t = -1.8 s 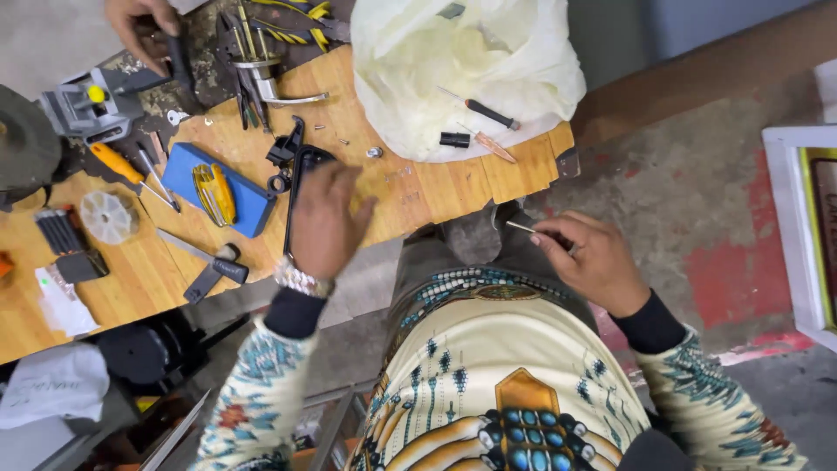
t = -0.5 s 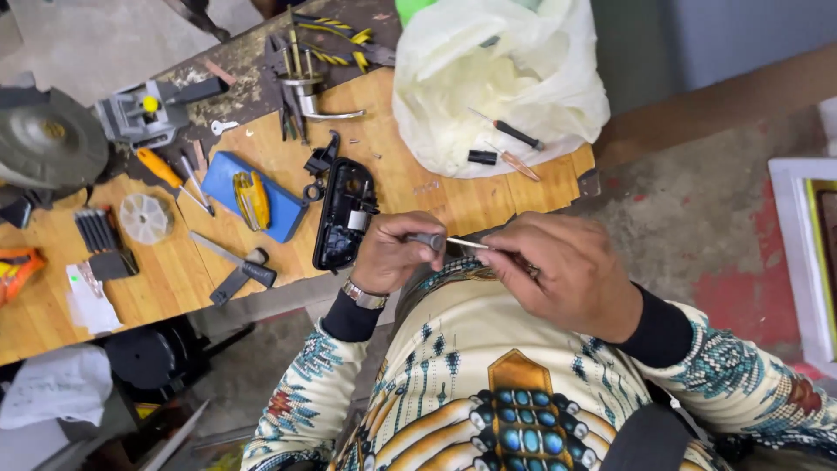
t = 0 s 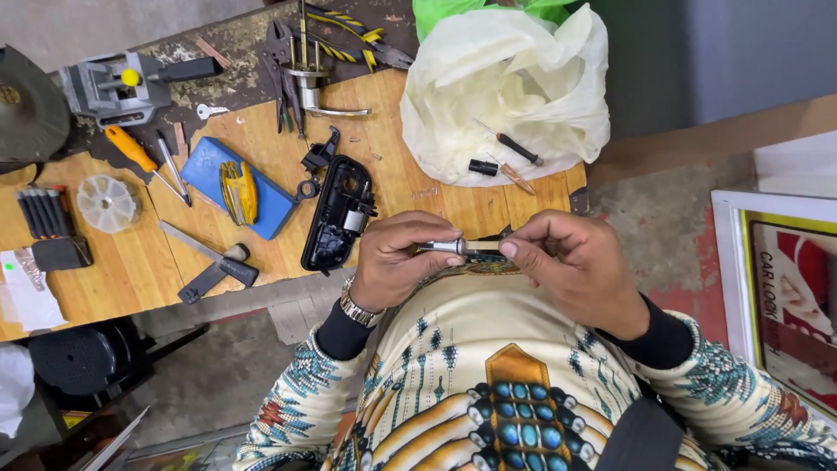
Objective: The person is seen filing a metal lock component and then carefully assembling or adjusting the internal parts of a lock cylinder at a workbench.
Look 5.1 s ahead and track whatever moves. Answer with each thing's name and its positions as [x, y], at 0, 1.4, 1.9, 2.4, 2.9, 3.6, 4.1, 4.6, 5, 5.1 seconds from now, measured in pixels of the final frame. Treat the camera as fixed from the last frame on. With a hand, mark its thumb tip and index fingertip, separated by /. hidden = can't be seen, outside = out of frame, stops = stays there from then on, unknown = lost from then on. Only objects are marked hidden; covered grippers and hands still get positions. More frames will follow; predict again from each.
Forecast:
small silver lock cylinder: [445, 246] [442, 260] [438, 271] [436, 282] [429, 283] [439, 270] [437, 266] [452, 272] stops
flat metal key blade: [483, 245] [476, 257] [471, 269] [468, 279] [448, 289] [445, 272] [437, 271] [444, 278] [453, 275] [451, 276]
left hand: [460, 260]/[458, 232] [458, 271]/[455, 245] [450, 279]/[448, 254] [452, 290]/[451, 269] [436, 302]/[445, 279] [442, 288]/[455, 264] [432, 273]/[452, 262] [450, 280]/[467, 265] stops
right hand: [508, 245]/[510, 250] [494, 256]/[498, 263] [486, 267]/[482, 267] [482, 275]/[481, 280] [472, 304]/[461, 297] [466, 285]/[473, 283] [452, 278]/[441, 265] [454, 287]/[446, 278] [459, 281]/[462, 278] [458, 284]/[466, 283]

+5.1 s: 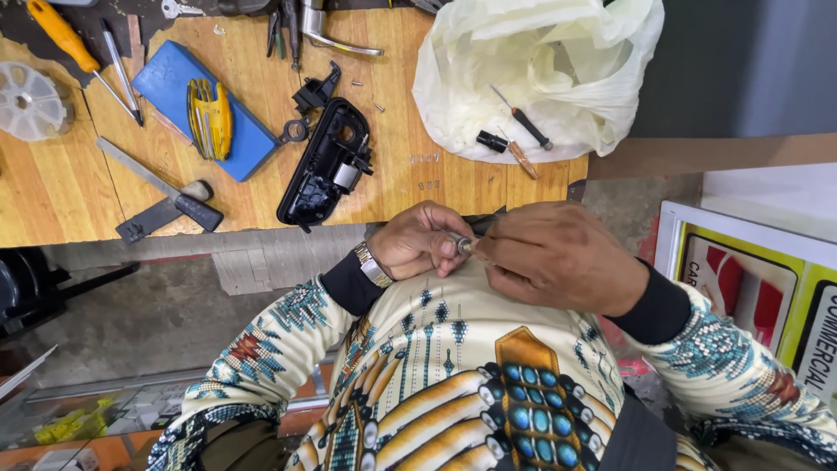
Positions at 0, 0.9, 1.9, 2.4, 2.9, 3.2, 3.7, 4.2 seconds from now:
small silver lock cylinder: [460, 243] [455, 240] [448, 238] [427, 236] [355, 266] [371, 264] [404, 259] [449, 254]
flat metal key blade: [472, 250] [466, 244] [467, 251] [513, 180] hidden hidden hidden [485, 183]
copper-handled pick tool: [521, 157] [521, 157] [521, 157] [521, 157] hidden hidden hidden [517, 321]
left hand: [451, 251]/[471, 238] [445, 247]/[462, 232] [441, 245]/[462, 233] [419, 243]/[441, 227] [377, 254]/[363, 247] [378, 247]/[371, 234] [380, 259]/[383, 239] [436, 261]/[464, 247]
right hand: [479, 260]/[486, 260] [484, 244]/[497, 258] [493, 244]/[474, 252] [527, 179]/[527, 172] [458, 174]/[465, 176] [213, 331]/[210, 320] [225, 357]/[213, 358] [495, 321]/[497, 317]

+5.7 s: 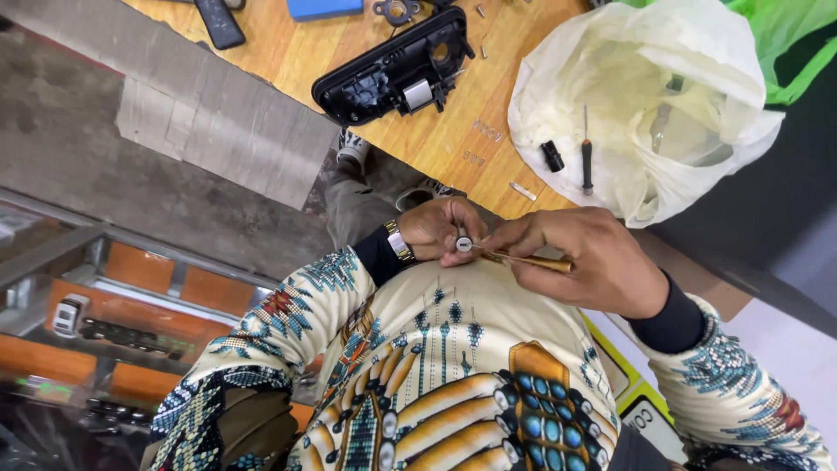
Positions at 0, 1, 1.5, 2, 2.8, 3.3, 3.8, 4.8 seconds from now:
small silver lock cylinder: [463, 242] [500, 241] [496, 245] [497, 245] [484, 247] [494, 246] [500, 250] [494, 262]
copper-handled pick tool: [534, 260] [500, 250] [512, 239] [510, 236] [510, 238] [503, 252] [492, 264] [488, 268]
left hand: [454, 247]/[478, 242] [490, 242]/[511, 236] [488, 246]/[510, 242] [487, 246]/[510, 244] [475, 249]/[495, 248] [485, 248]/[508, 244] [493, 251]/[511, 245] [484, 263]/[505, 258]
right hand: [512, 262]/[524, 256] [507, 261]/[513, 263] [515, 256]/[523, 252] [509, 254]/[517, 250] [505, 254]/[514, 252] [508, 260]/[519, 263] [506, 269]/[515, 268] [496, 276]/[505, 274]

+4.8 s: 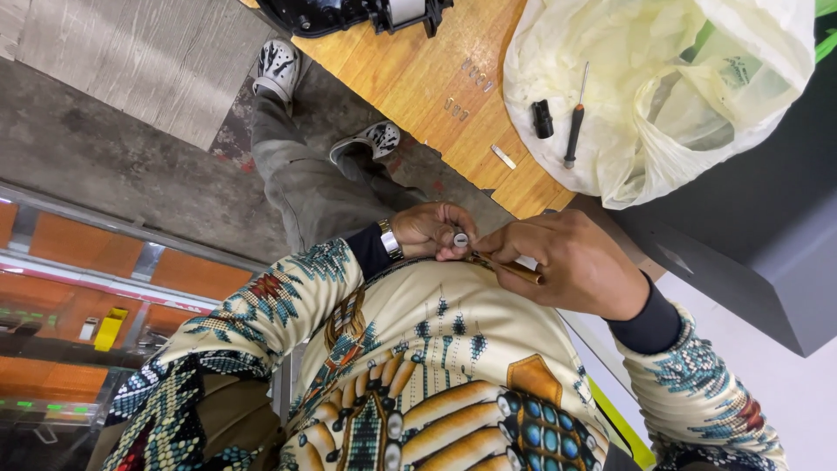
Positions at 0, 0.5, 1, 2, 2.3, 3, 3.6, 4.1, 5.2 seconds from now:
small silver lock cylinder: [460, 239] [459, 238] [460, 243] [464, 242] [466, 244] [465, 243] [465, 243] [473, 242] [431, 163]
copper-handled pick tool: [517, 270] [522, 260] [533, 267] [544, 250] [542, 261] [538, 259] [543, 260] [642, 221] [579, 114]
left hand: [450, 240]/[472, 235] [449, 238]/[471, 236] [451, 244]/[471, 242] [455, 243]/[476, 240] [456, 244]/[476, 240] [456, 243]/[477, 243] [455, 242]/[476, 242] [465, 239]/[481, 243] [423, 162]/[448, 169]
right hand: [490, 266]/[501, 265] [496, 263]/[505, 256] [506, 267]/[516, 265] [513, 253]/[519, 248] [514, 263]/[523, 259] [513, 263]/[523, 256] [517, 263]/[526, 258] [588, 211]/[601, 206] [503, 158]/[510, 162]

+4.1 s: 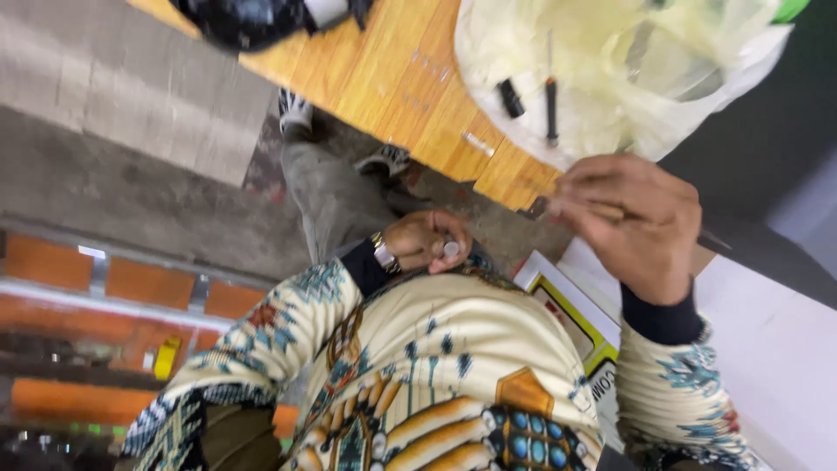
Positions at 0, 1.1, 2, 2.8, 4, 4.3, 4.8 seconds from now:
small silver lock cylinder: [450, 249] [370, 174] [352, 180] [364, 187] [379, 176] [369, 177] [355, 149]
flat metal key blade: [479, 144] hidden [378, 176] [389, 183] [410, 182] [404, 192] [429, 160]
copper-handled pick tool: [599, 208] [522, 109] stops
left hand: [440, 246]/[459, 249] [359, 173]/[390, 177] [339, 178]/[374, 184] [347, 187]/[379, 185] [373, 185]/[394, 180] [366, 195]/[389, 183] [347, 160]/[376, 153]
right hand: [545, 203]/[558, 196] [462, 159]/[471, 161] [388, 199]/[383, 196] [403, 201]/[394, 192] [433, 206]/[422, 214] [430, 211]/[415, 227] [461, 185]/[435, 170]

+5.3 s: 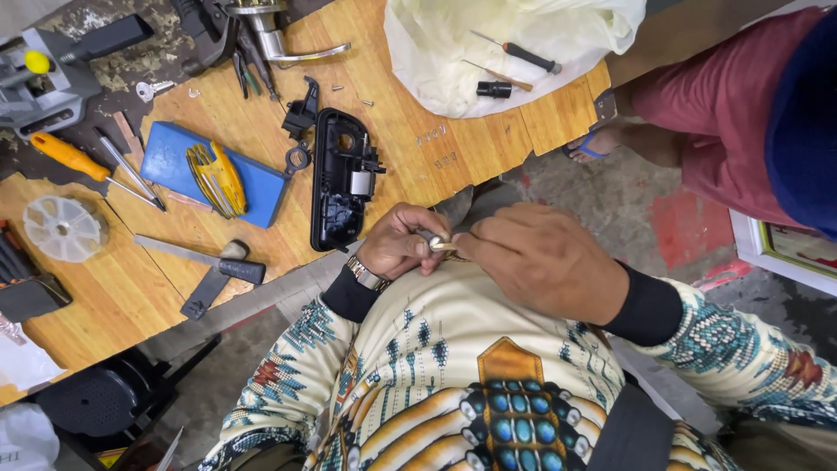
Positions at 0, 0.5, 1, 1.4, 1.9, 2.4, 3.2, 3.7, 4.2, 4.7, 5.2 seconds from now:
small silver lock cylinder: [433, 242] [435, 246] [438, 248] [432, 229] [426, 209] [414, 210] [444, 214] [447, 212] [409, 210] [393, 230] [398, 246]
flat metal key blade: [447, 246] [450, 248] [453, 250] [457, 240] [462, 228] [466, 216] [465, 208] [469, 205] [496, 148] [486, 126] [486, 126]
left hand: [426, 253]/[445, 235] [428, 257]/[447, 243] [434, 259]/[451, 243] [427, 239]/[435, 222] [428, 221]/[443, 203] [431, 210]/[433, 202] [460, 220]/[450, 201] [463, 216]/[456, 196] [420, 219]/[416, 196] [398, 241]/[400, 213] [404, 261]/[402, 233]
right hand: [470, 249]/[465, 249] [457, 257]/[465, 263] [468, 270]/[463, 262] [485, 241]/[467, 222] [492, 223]/[485, 213] [472, 205]/[472, 225] [475, 201]/[469, 213] [478, 197]/[473, 212] [516, 149]/[500, 156] [516, 114]/[515, 139] [510, 109]/[521, 130]

